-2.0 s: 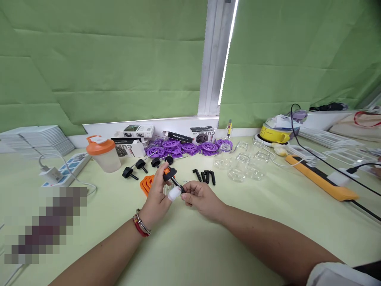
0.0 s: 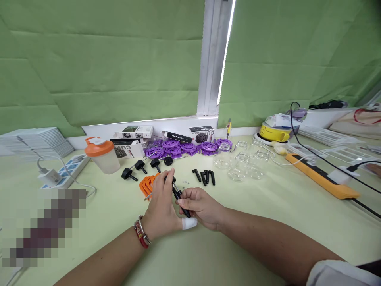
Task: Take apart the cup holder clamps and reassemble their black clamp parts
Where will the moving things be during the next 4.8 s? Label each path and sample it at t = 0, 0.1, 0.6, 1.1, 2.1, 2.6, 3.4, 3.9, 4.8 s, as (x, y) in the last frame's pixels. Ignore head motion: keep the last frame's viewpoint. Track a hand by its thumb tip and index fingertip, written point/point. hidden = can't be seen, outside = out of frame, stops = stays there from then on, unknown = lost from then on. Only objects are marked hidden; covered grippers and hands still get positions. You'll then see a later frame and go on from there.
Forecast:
black clamp assembly with orange lever: (177, 193) (177, 193) (178, 197) (179, 197) (170, 192) (173, 210) stops
left hand: (192, 217)/(174, 169) (192, 216)/(175, 170) (194, 217)/(178, 172) (194, 221)/(181, 172) (181, 201)/(176, 177) (176, 192)/(183, 195) (175, 190)/(183, 196) (176, 191)/(184, 197) (179, 192)/(182, 201)
right hand: (179, 201)/(184, 204) (178, 201)/(184, 204) (177, 202)/(183, 206) (178, 203)/(184, 206) (188, 183)/(186, 186) (190, 183)/(190, 186) (191, 188)/(192, 191) (185, 190)/(182, 190) (178, 202)/(178, 201)

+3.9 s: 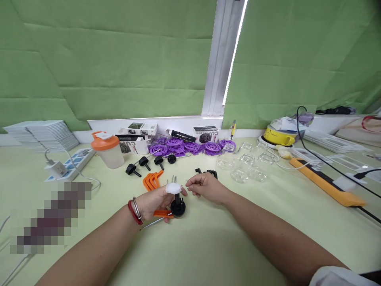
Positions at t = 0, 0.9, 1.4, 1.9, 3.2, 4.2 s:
right hand: (189, 188)/(186, 188) (183, 200)/(182, 199) (181, 203)/(182, 198) (180, 207)/(183, 200) stops

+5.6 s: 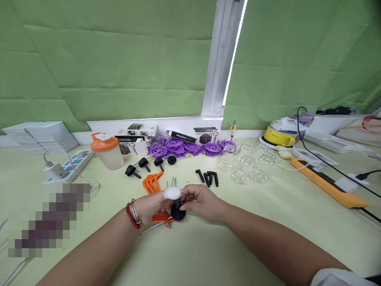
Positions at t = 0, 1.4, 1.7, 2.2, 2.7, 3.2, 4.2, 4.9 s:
black clamp assembly with orange lever: (177, 211) (193, 160) stops
black round clamp head with metal rod: (171, 160) (171, 160) (171, 160) (170, 157) (161, 158) (139, 171) (164, 183) (178, 201)
orange angled clamp lever: hidden hidden hidden hidden hidden (153, 178) (199, 170) (187, 196)
left hand: (183, 192)/(186, 205) (170, 182)/(159, 160) (167, 182)/(154, 160) (157, 176)/(149, 159) (148, 165)/(146, 162) (136, 161)/(134, 162) (173, 194)/(172, 179) (190, 217)/(187, 197)
right hand: (180, 210)/(181, 203) (205, 164)/(204, 165) (200, 161)/(198, 160) (168, 163)/(172, 154) (164, 165)/(162, 155) (156, 180)/(158, 178) (204, 175)/(203, 181) (195, 196)/(194, 201)

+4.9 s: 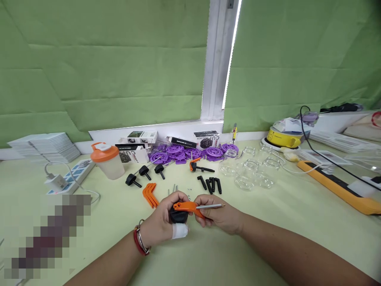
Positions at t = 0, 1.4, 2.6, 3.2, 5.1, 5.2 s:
black round clamp head with metal rod: (178, 214) (154, 189) (159, 196) (175, 212) (186, 223) (181, 217)
orange angled clamp lever: (188, 207) (159, 180) (165, 186) (188, 202) hidden hidden
left hand: (191, 231)/(188, 208) (152, 176)/(159, 177) (161, 179)/(169, 183) (177, 189)/(186, 198) (175, 191)/(182, 204) (176, 190)/(179, 200)
right hand: (197, 207)/(196, 212) (193, 201)/(188, 200) (177, 193)/(170, 192) (182, 180)/(181, 179) (174, 210)/(177, 217) (175, 206)/(178, 212)

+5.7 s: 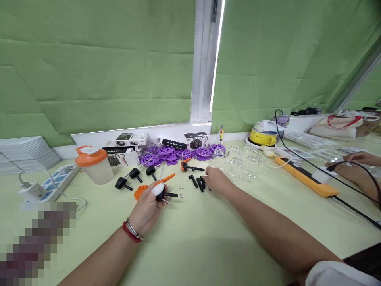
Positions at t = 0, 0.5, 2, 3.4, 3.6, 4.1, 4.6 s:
black clamp sleeve: (208, 184) (209, 176) (188, 199) (188, 202) (187, 202) (186, 201) (184, 202)
left hand: (165, 184)/(166, 186) (164, 184)/(165, 186) (176, 200)/(171, 186) (176, 200)/(170, 183) (175, 200)/(165, 180) (178, 202)/(168, 179) (184, 208)/(167, 182)
right hand: (203, 177)/(205, 177) (210, 182)/(209, 181) (188, 203)/(184, 202) (188, 206)/(184, 206) (187, 207)/(184, 206) (182, 205)/(183, 204) (184, 205)/(184, 203)

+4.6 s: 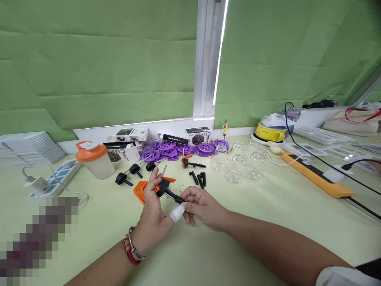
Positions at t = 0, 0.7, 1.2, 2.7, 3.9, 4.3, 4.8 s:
black round clamp head with metal rod: (164, 188) (164, 199) (165, 204) (176, 194) (178, 199) (179, 200) (170, 194)
orange angled clamp lever: (168, 180) (169, 223) (170, 230) (173, 188) hidden hidden hidden
black clamp sleeve: (181, 201) (185, 198) (185, 204) (183, 201) (187, 222) (187, 221) (177, 212)
left hand: (182, 207)/(164, 179) (170, 200)/(172, 190) (175, 205)/(174, 206) (188, 219)/(175, 182) (197, 229)/(179, 184) (190, 225)/(182, 184) (182, 217)/(172, 180)
right hand: (181, 203)/(182, 202) (188, 197)/(187, 202) (187, 200)/(189, 209) (180, 199)/(183, 208) (171, 205)/(173, 210) (169, 210)/(172, 205) (177, 195)/(179, 202)

